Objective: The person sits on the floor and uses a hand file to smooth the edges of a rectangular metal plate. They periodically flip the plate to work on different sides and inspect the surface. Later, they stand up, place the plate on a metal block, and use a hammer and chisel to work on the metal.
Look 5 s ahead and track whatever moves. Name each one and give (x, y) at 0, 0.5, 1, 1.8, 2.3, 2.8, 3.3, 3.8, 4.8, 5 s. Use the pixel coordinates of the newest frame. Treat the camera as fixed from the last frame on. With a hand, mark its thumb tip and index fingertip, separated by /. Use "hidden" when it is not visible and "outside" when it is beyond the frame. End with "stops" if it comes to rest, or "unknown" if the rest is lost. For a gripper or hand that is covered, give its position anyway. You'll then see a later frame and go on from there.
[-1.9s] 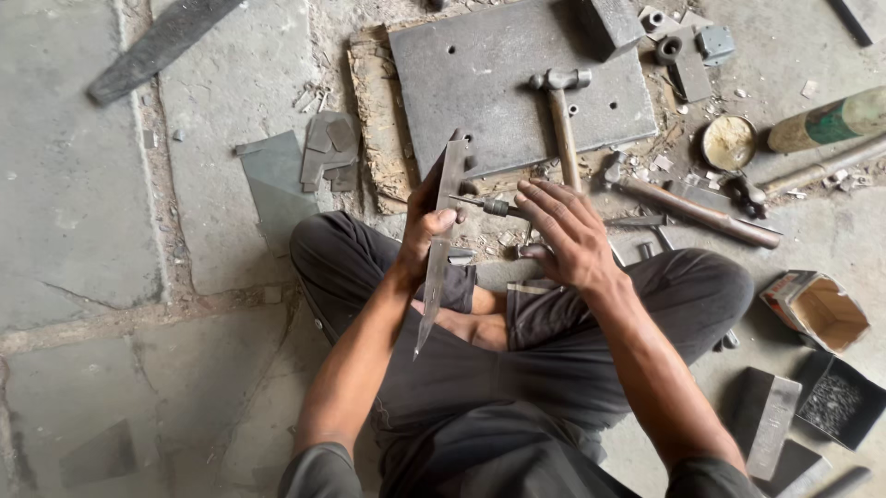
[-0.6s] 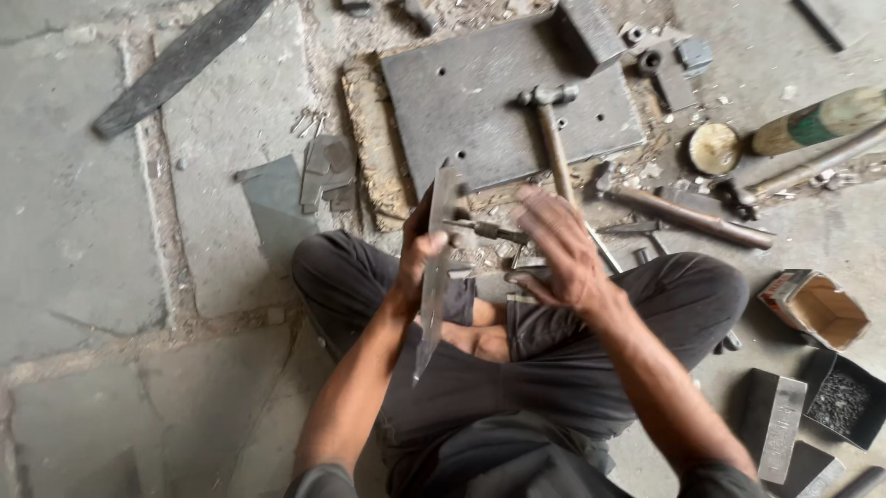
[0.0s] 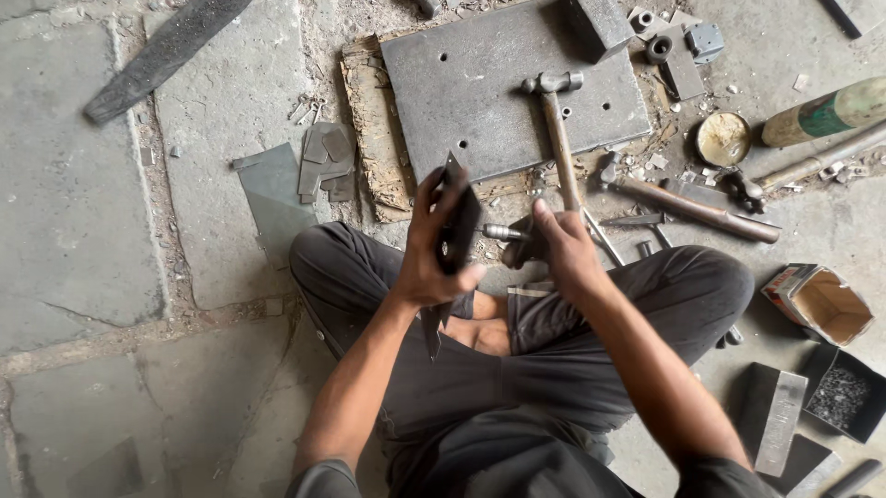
rectangular slotted metal plate: (448, 249) (494, 256) (459, 223) (446, 271) (450, 292) (464, 305) (458, 305) (455, 302) stops
T-handle tap wrench: (503, 232) (505, 227) (508, 221) (498, 247) (509, 267) (530, 271) stops
left hand: (481, 268)/(456, 184) (517, 302)/(507, 215) (476, 291)/(465, 187) (465, 279)/(449, 195) (474, 280)/(463, 205) (460, 244)/(500, 251) (475, 273)/(485, 237) (469, 275)/(484, 238) (471, 283)/(475, 233) (475, 290)/(477, 236)
right hand: (534, 198)/(520, 232) (539, 189)/(537, 213) (534, 205)/(517, 218) (520, 256)/(518, 267) (535, 292)/(513, 270) (550, 279)/(511, 262) (536, 296)/(532, 251) (555, 276)/(528, 260) (546, 282)/(542, 255) (543, 293)/(539, 264)

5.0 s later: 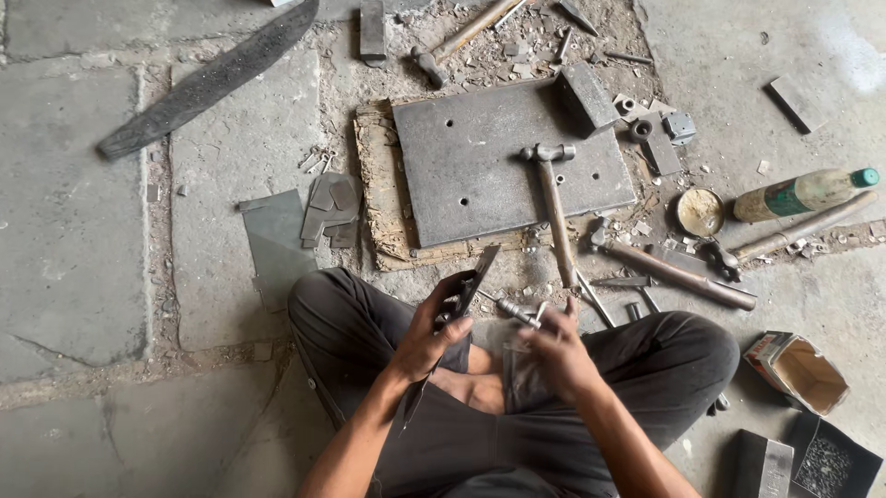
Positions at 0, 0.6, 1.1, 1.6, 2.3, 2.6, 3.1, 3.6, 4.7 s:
rectangular slotted metal plate: (451, 332) (436, 351) (440, 341) (441, 333) (439, 335) (437, 343) (428, 346) (433, 336) (436, 326)
T-handle tap wrench: (515, 311) (508, 313) (510, 308) (510, 306) (503, 306) (507, 311) (506, 308) (505, 306) (502, 298)
left hand: (467, 325)/(468, 276) (458, 320)/(463, 277) (457, 320)/(461, 274) (458, 315)/(462, 272) (458, 316)/(457, 275) (458, 318)/(464, 277) (449, 316)/(454, 275) (455, 317)/(461, 274) (450, 311)/(451, 271)
right hand: (528, 333)/(525, 306) (544, 321)/(542, 291) (548, 316)/(553, 296) (522, 335)/(513, 301) (550, 315)/(548, 291) (537, 322)/(511, 302) (537, 329)/(539, 300) (542, 319)/(523, 292) (530, 324)/(528, 286)

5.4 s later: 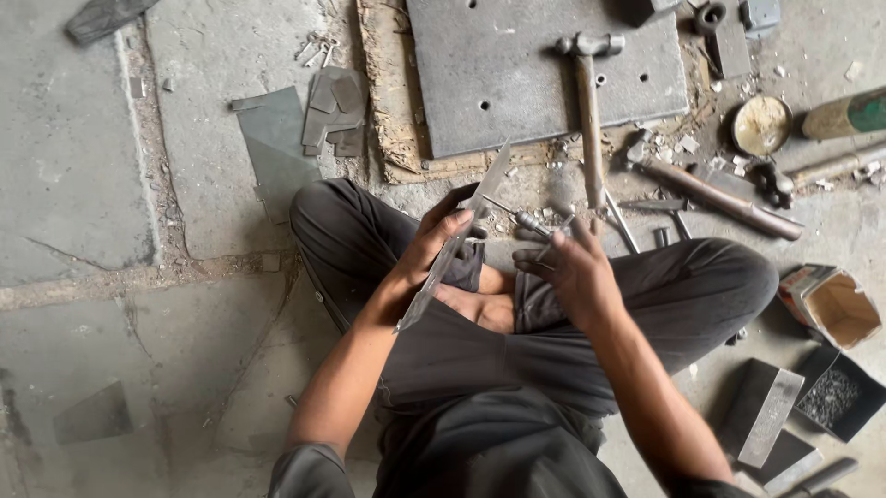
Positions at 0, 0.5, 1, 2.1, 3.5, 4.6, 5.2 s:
rectangular slotted metal plate: (455, 237) (451, 221) (452, 233) (450, 228) (471, 232) (464, 218) (450, 191)
T-handle tap wrench: (530, 224) (520, 243) (503, 262) (490, 245) (510, 258) (503, 232) (503, 210)
left hand: (462, 217)/(481, 188) (430, 238)/(455, 185) (446, 208)/(481, 200) (444, 201)/(482, 199) (483, 264)/(478, 186) (455, 193)/(495, 179) (424, 183)/(469, 165)
right hand: (546, 248)/(552, 209) (552, 263)/(528, 248) (524, 287)/(501, 260) (520, 274)/(498, 247) (508, 278)/(498, 233) (541, 252)/(491, 238) (554, 240)/(521, 195)

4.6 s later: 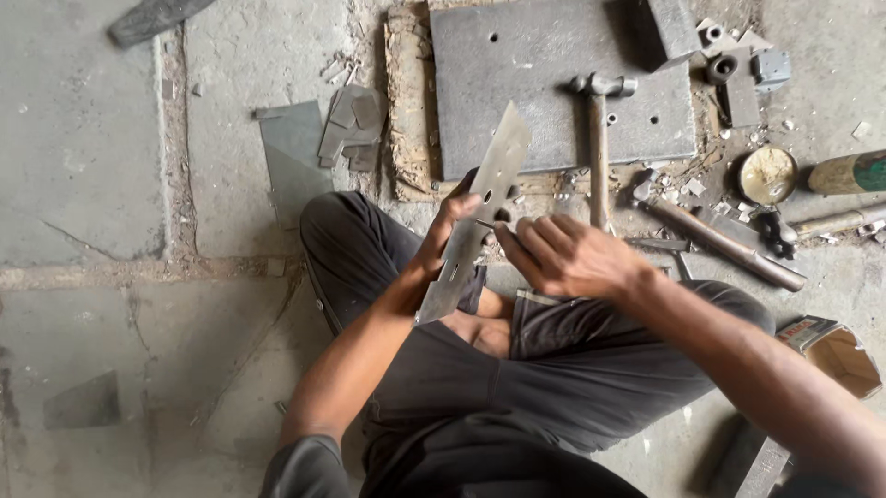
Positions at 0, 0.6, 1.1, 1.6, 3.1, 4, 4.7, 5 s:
rectangular slotted metal plate: (472, 219) (459, 191) (504, 185) (475, 178) (459, 178) (471, 169) (473, 174) (479, 150)
T-handle tap wrench: (509, 234) (510, 211) (518, 234) (498, 210) (510, 193) (525, 193) (527, 188) (529, 182)
left hand: (464, 193)/(504, 182) (434, 181)/(479, 167) (495, 257)/(507, 159) (450, 219)/(492, 136) (432, 190)/(475, 140) (453, 201)/(488, 149) (471, 235)/(482, 151) (495, 216)/(488, 114)
right hand: (547, 255)/(497, 239) (560, 244)/(529, 197) (517, 235)/(519, 217) (529, 243)/(489, 209) (515, 227)/(514, 185) (559, 205)/(550, 164) (557, 170)/(545, 162) (573, 161)/(552, 132)

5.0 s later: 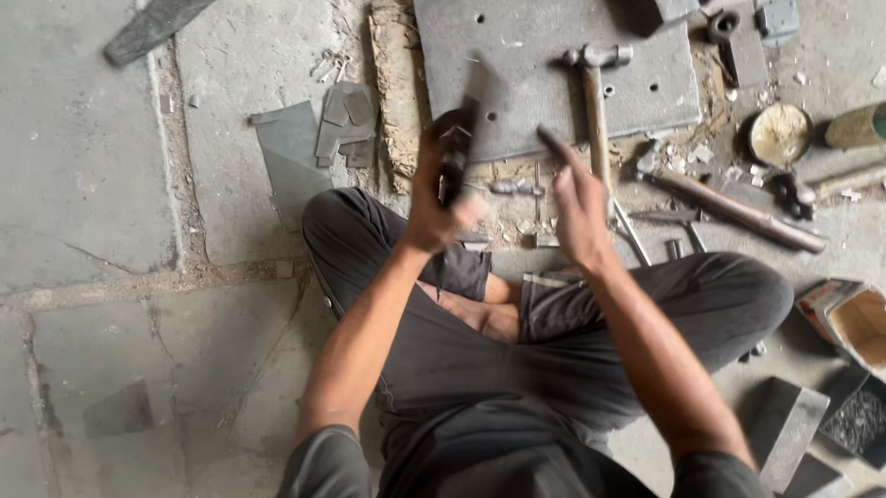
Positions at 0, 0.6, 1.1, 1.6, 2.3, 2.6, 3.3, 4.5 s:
rectangular slotted metal plate: (458, 159) (441, 187) (479, 157) (490, 154) (458, 165) (451, 176) (460, 172) (452, 201)
T-handle tap wrench: (512, 187) (503, 184) (516, 191) (524, 190) (513, 196) (511, 193) (512, 196) (500, 219)
left hand: (478, 225)/(465, 121) (445, 182)/(454, 135) (488, 207)/(484, 111) (497, 214)/(489, 116) (476, 198)/(454, 109) (465, 172)/(466, 114) (467, 251)/(461, 147) (437, 190)/(469, 161)
right hand: (554, 163)/(533, 135) (538, 200)/(540, 145) (538, 197)/(537, 153) (565, 169)/(559, 157) (559, 184)/(549, 162) (539, 229)/(556, 161) (552, 182)/(539, 186) (532, 227)/(503, 193)

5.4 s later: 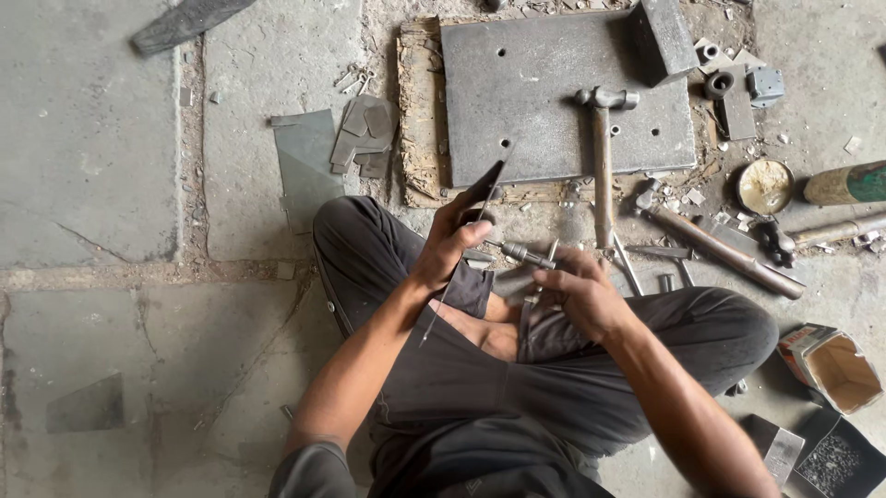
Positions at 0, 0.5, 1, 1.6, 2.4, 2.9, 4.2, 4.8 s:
rectangular slotted metal plate: (464, 242) (481, 241) (464, 234) (460, 218) (464, 214) (452, 217) (454, 238) (463, 238)
T-handle tap wrench: (521, 253) (529, 267) (514, 248) (512, 236) (515, 237) (504, 236) (512, 248) (518, 249)
left hand: (482, 226)/(493, 175) (491, 244)/(501, 195) (477, 223)/(486, 175) (464, 211)/(481, 166) (470, 211)/(487, 162) (459, 209)/(479, 160) (471, 219)/(485, 175) (481, 222)/(495, 177)
right hand: (538, 272)/(525, 246) (543, 285)/(523, 276) (545, 261)/(524, 239) (545, 247)/(543, 201) (549, 238)/(546, 213) (542, 239)/(528, 223) (546, 260)/(535, 245) (545, 257)/(532, 237)

